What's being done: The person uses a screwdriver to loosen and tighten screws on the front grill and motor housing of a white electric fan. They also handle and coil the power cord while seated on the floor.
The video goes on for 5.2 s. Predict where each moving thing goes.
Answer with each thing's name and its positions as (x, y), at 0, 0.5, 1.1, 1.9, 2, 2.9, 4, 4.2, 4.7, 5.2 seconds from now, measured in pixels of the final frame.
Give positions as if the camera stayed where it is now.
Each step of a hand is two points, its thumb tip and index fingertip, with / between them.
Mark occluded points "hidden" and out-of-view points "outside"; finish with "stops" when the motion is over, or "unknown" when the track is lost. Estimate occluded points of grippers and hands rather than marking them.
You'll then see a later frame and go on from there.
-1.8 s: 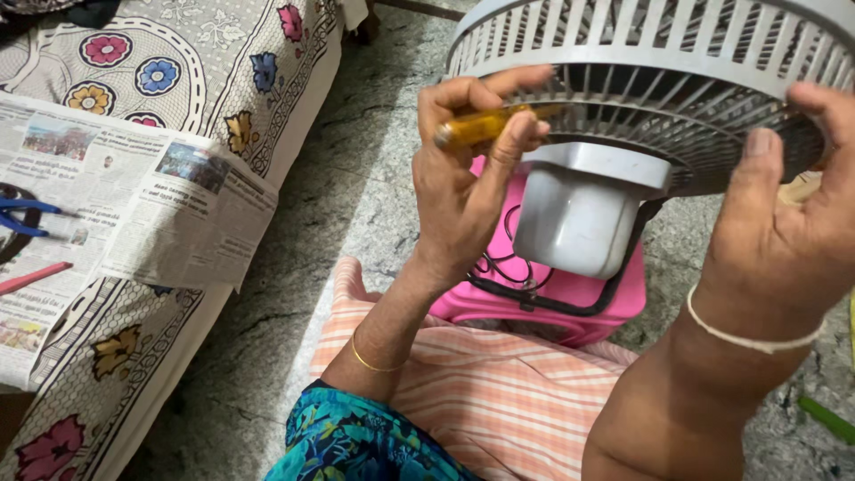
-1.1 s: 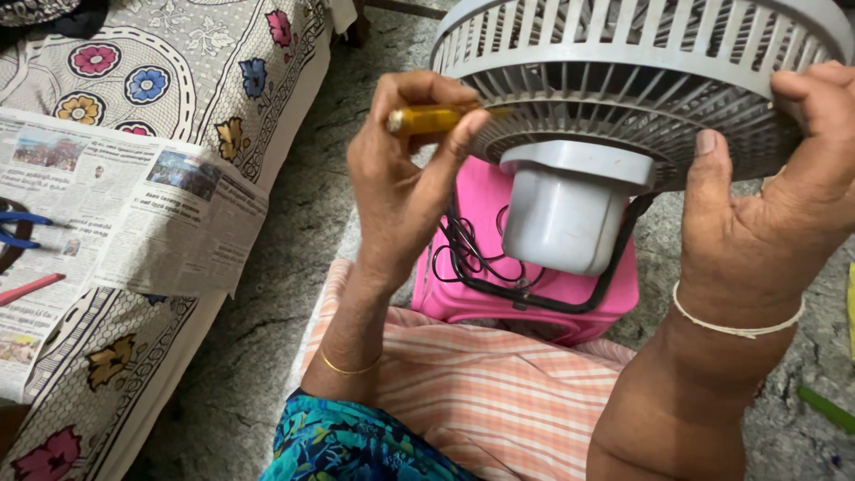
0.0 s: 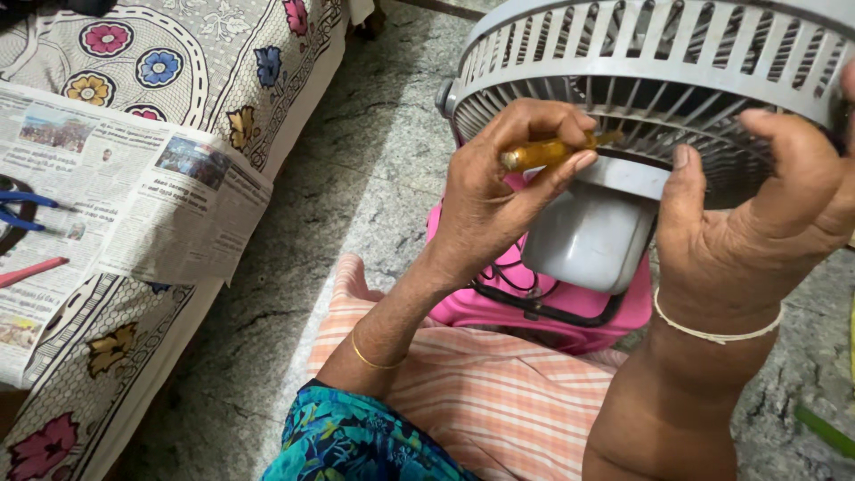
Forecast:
yellow-handled screwdriver: (558, 148) (548, 143) (478, 112) (470, 101) (466, 106) (433, 56) (438, 87) (439, 112) (460, 109) (480, 179)
white electric fan: (615, 150) (616, 147) (609, 143) (608, 148) (610, 148) (601, 146) (604, 149) (599, 150) stops
left hand: (585, 162)/(574, 142) (587, 146)/(569, 139) (507, 121)/(496, 110) (472, 84)/(485, 81) (475, 97)/(480, 101) (425, 63)/(440, 27) (425, 86)/(441, 74) (432, 114)/(446, 123) (453, 123)/(466, 120) (463, 199)/(465, 179)
right hand: (691, 181)/(740, 138) (640, 175)/(672, 124) (649, 178)/(673, 148) (642, 174)/(666, 146) (639, 175)/(667, 144) (652, 179)/(670, 154) (673, 182)/(685, 159) (681, 182)/(687, 163) (686, 179)/(690, 160) (684, 176)/(685, 153)

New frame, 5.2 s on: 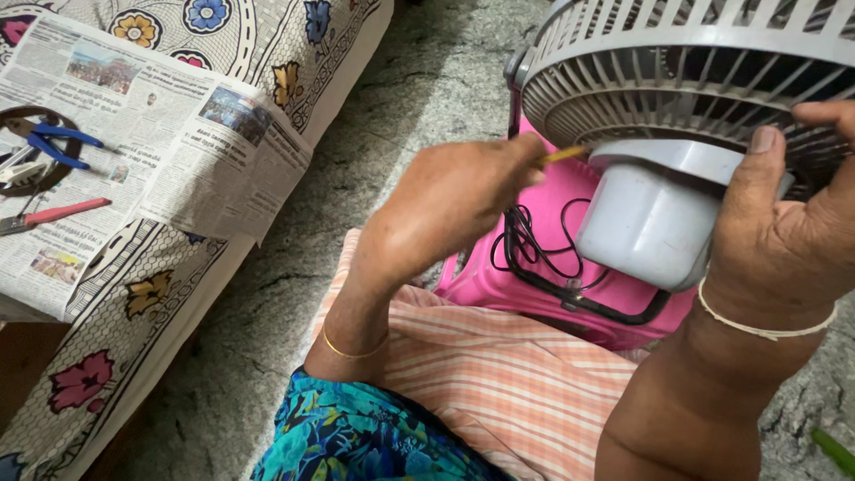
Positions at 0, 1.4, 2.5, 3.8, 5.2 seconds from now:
yellow-handled screwdriver: (550, 158) (675, 210) outside (831, 239) outside
white electric fan: (681, 134) (731, 132) (733, 131) (716, 132) (724, 134)
left hand: (529, 177)/(532, 156) (676, 176)/(696, 105) (665, 150)/(705, 54) (608, 108)/(697, 60) (685, 176)/(720, 130)
right hand: (779, 174)/(790, 148) (682, 217)/(699, 187) outside (795, 240)/(810, 224) (806, 231)/(835, 221)

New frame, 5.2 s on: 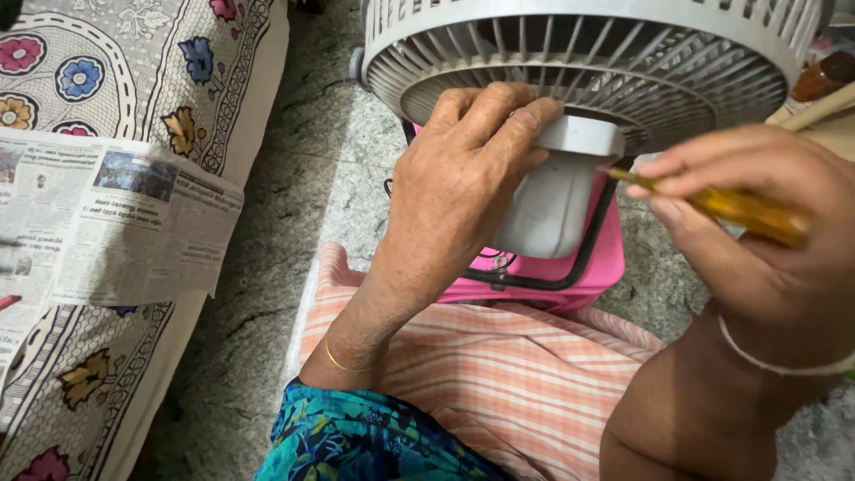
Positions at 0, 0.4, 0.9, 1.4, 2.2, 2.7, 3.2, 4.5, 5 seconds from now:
yellow-handled screwdriver: (708, 200) (724, 191) (733, 158) (711, 182) (702, 197) (680, 191) (698, 172) (708, 136) (712, 138)
white electric fan: (557, 110) (555, 110) (554, 111) (560, 126) (561, 130) (575, 125) (582, 128) (552, 96) (557, 99)
left hand: (541, 158)/(548, 107) (539, 160)/(546, 108) (548, 153)/(553, 97) (554, 152)/(557, 111) (550, 145)/(553, 104) (552, 139)/(552, 98) (549, 138)/(551, 99) (518, 236)/(471, 190) (554, 259)/(476, 200)
right hand: (660, 193)/(681, 178) (677, 173)/(709, 160) (682, 148)/(713, 143) (675, 162)/(698, 163) (712, 187)/(708, 184) (661, 180)/(668, 176) (711, 162)/(710, 159) (672, 129)/(692, 114) (680, 128)/(703, 108)

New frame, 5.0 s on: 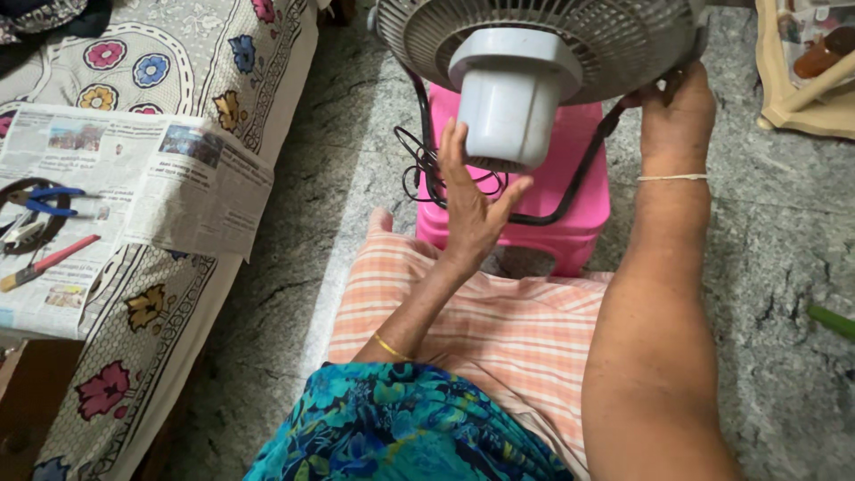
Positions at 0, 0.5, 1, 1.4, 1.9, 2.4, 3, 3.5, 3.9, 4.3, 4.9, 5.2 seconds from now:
yellow-handled screwdriver: (671, 86) (717, 81) (790, 75) (561, 134) (511, 124) (548, 140) (530, 190) (533, 191) (540, 185) (534, 192) (578, 178) (581, 175)
white electric fan: (518, 40) (514, 40) (510, 38) (512, 36) (494, 41) (500, 46) (504, 45) stops
left hand: (528, 182)/(459, 127) (540, 166)/(451, 112) (457, 134)/(452, 99) (476, 143)/(461, 110) (516, 173)/(462, 113) (497, 160)/(452, 117) (488, 168)/(455, 114) (492, 168)/(469, 156) (506, 180)/(476, 157) (504, 182)/(475, 158) (498, 177)/(514, 196) (489, 173)/(521, 181)
right hand: (642, 79)/(660, 60) (651, 92)/(662, 65) (761, 56)/(761, 64) (523, 161)/(543, 121) (522, 125)/(535, 120) (546, 144)/(574, 116) (519, 191)/(528, 191) (528, 192)/(532, 187) (532, 181)/(550, 176) (523, 194)/(544, 194) (583, 177)/(609, 178) (586, 176)/(627, 161)

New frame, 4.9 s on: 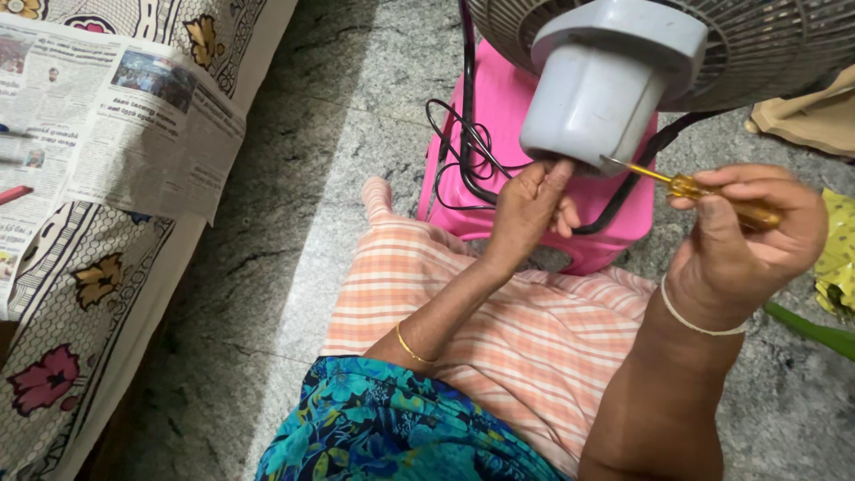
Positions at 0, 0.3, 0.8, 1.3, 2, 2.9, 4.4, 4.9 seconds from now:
yellow-handled screwdriver: (695, 190) (687, 185) (692, 182) (693, 191) (684, 204) (647, 218) (595, 221) (581, 223)
left hand: (566, 167)/(571, 190) (544, 159)/(579, 174) (553, 157)/(577, 180) (576, 171)/(551, 158) (574, 174)/(550, 161) (573, 176)/(551, 161) (540, 169)/(529, 132) (544, 170)/(530, 128)
right hand: (707, 190)/(734, 195) (697, 187)/(747, 177) (698, 189)/(764, 169) (688, 201)/(745, 194) (678, 209)/(780, 166) (613, 203)/(632, 204) (568, 204)/(585, 203) (557, 216)/(573, 211)

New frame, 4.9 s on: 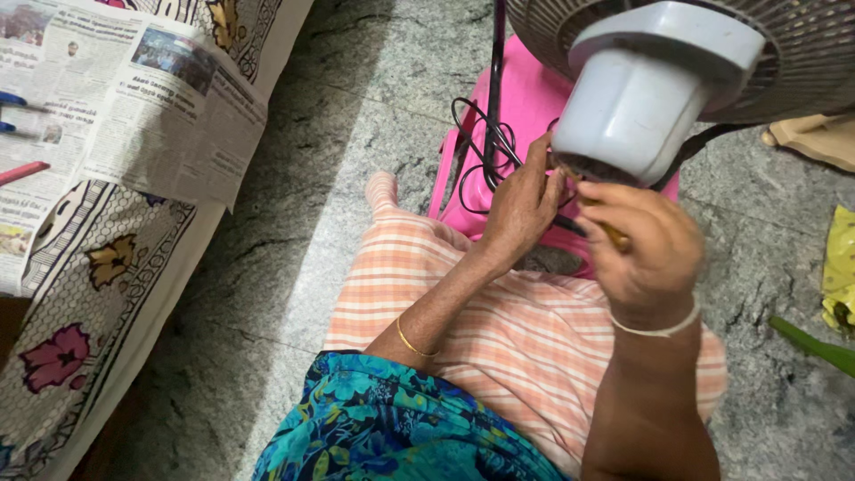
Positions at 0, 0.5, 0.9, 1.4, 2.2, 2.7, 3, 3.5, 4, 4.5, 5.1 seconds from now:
yellow-handled screwdriver: (604, 224) (650, 211) (639, 232) (736, 227) (656, 207) (673, 196) hidden hidden hidden (584, 177) (620, 174)
black power cord: (488, 147) (488, 147) (488, 147) (488, 147) (488, 147) (488, 147) (488, 147) (514, 155) (540, 140) (526, 146) (504, 140)
left hand: (563, 169)/(550, 127) (556, 164)/(556, 132) (556, 163)/(553, 130) (564, 167)/(546, 122) (572, 159)/(555, 88) (506, 120)/(485, 88) (512, 130)/(484, 103) (502, 157)/(502, 151) (535, 159)/(524, 126) (489, 136)/(502, 116) (439, 115)/(471, 116)
right hand: (579, 216)/(596, 212) (628, 200)/(651, 205) (602, 212)/(625, 214) (712, 215)/(718, 221) (635, 210)/(650, 208) (646, 192)/(659, 207) (646, 179)/(656, 187) (692, 158)/(704, 166) (656, 149)/(659, 141) (579, 170)/(587, 156) (726, 151)/(713, 148)

